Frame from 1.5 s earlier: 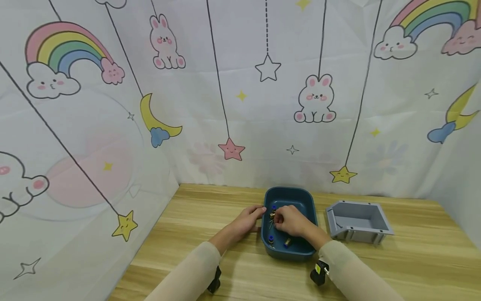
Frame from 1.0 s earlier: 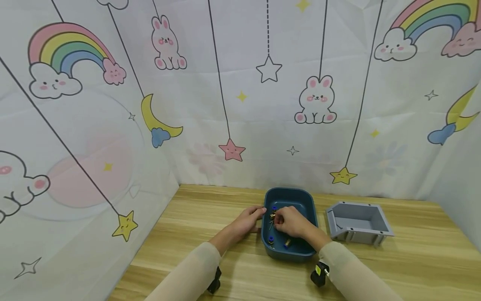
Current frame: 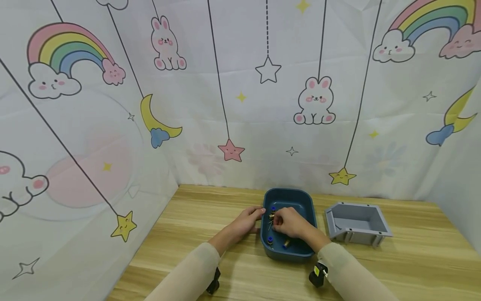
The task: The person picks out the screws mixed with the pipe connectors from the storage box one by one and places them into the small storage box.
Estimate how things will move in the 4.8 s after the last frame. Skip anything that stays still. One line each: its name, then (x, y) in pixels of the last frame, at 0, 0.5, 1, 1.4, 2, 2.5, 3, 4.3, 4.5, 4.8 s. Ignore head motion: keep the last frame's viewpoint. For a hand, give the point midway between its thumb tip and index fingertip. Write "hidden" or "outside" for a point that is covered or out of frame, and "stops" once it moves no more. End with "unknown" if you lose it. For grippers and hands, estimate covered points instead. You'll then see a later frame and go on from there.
small thin metal screw: hidden hidden (272, 222) (271, 220) (271, 218) (280, 216) (286, 218) (311, 211) (315, 209) (320, 206)
right hand: (269, 225) (270, 225) (270, 223) (268, 220) (268, 216) (276, 214) (283, 217) (306, 210) (310, 208) (315, 205)

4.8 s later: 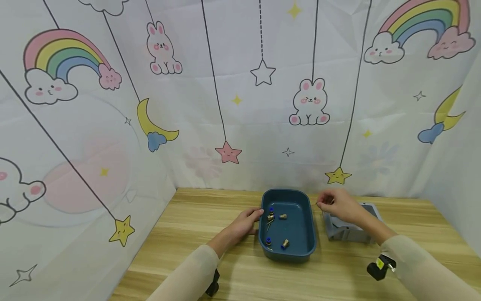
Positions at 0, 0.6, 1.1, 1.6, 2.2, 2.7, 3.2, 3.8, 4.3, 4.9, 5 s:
small thin metal screw: (316, 205) (326, 204) (334, 204) (340, 204) (342, 205) (337, 224) stops
right hand: (312, 204) (321, 203) (329, 202) (334, 204) (336, 205) (335, 206) (332, 206) (321, 205) (311, 204) (298, 206) (297, 206)

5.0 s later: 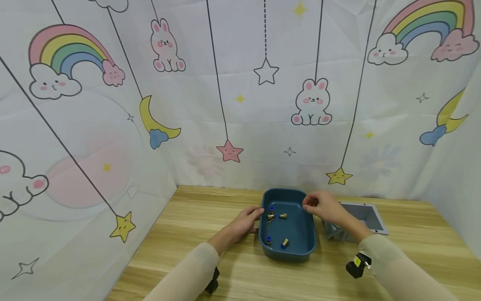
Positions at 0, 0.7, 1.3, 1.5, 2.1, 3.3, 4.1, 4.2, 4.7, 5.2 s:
right hand: (298, 205) (286, 208) (279, 215) (278, 214) (276, 211) (266, 220) (264, 223) stops

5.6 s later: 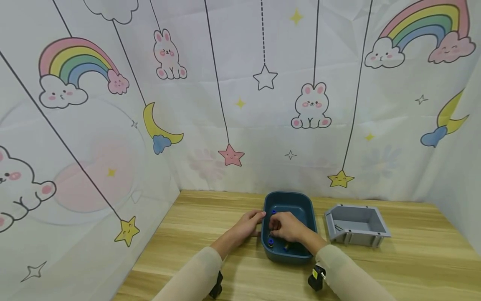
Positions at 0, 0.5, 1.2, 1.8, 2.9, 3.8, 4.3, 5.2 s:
small thin metal screw: hidden (271, 234) (271, 234) (271, 234) (271, 232) (280, 230) (287, 228) (302, 221)
right hand: (266, 230) (267, 232) (268, 234) (268, 234) (269, 231) (277, 229) (284, 226) (300, 220)

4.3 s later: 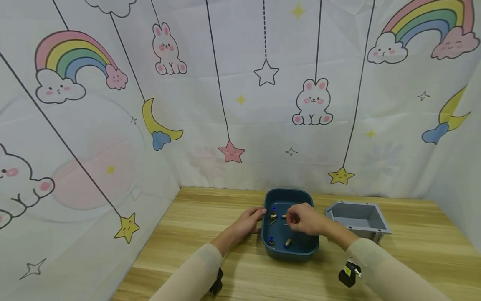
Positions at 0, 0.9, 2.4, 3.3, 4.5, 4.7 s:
small thin metal screw: (287, 225) (303, 218) (326, 213) (336, 208) (344, 208) (343, 217)
right hand: (285, 223) (301, 217) (319, 209) (332, 207) (337, 206) (336, 207)

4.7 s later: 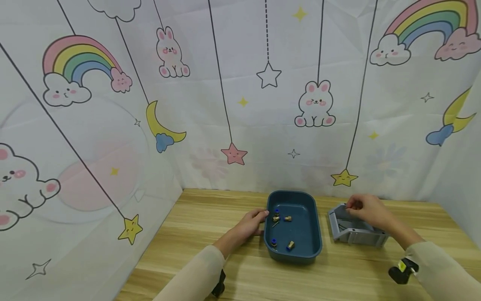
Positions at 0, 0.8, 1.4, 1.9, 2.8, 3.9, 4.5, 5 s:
right hand: (339, 209) (327, 208) (316, 206) (309, 207) (295, 210) (282, 215) (274, 217) (269, 217)

